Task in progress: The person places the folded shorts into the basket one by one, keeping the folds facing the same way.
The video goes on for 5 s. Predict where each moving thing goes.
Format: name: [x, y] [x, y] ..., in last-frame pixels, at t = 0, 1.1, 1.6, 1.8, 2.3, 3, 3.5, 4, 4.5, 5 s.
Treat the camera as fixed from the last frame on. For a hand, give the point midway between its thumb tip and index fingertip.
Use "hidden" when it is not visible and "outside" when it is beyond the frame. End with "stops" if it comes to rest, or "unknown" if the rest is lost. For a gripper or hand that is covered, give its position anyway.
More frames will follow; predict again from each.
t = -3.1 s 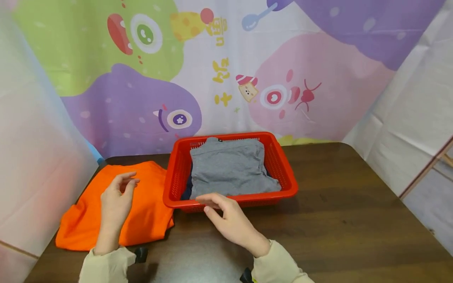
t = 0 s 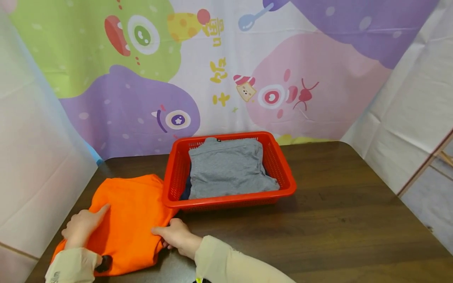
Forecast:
orange folded shorts: [122, 224] [123, 228] [121, 229] [119, 229] [114, 228] [107, 228] [112, 221] [132, 202] [162, 184] [189, 168]
left hand: [104, 206] [102, 202] [101, 197] [98, 193] [96, 186] [81, 182] [83, 175] [95, 167] [126, 159] [153, 146]
right hand: [158, 227] [155, 221] [151, 221] [148, 224] [140, 225] [131, 228] [137, 223] [156, 201] [185, 178] [208, 159]

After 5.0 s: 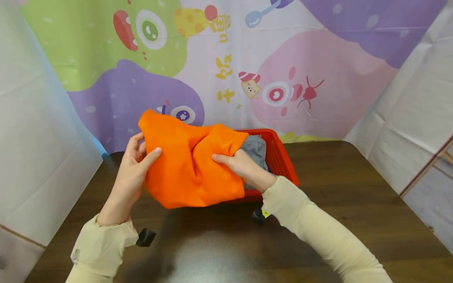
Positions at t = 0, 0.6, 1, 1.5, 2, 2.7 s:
orange folded shorts: [193, 162] [219, 152] [226, 151] [230, 161] [231, 162] hidden
left hand: [159, 140] [187, 130] [194, 132] [193, 145] [194, 156] unknown
right hand: [213, 154] [235, 141] [244, 141] [253, 148] [256, 158] unknown

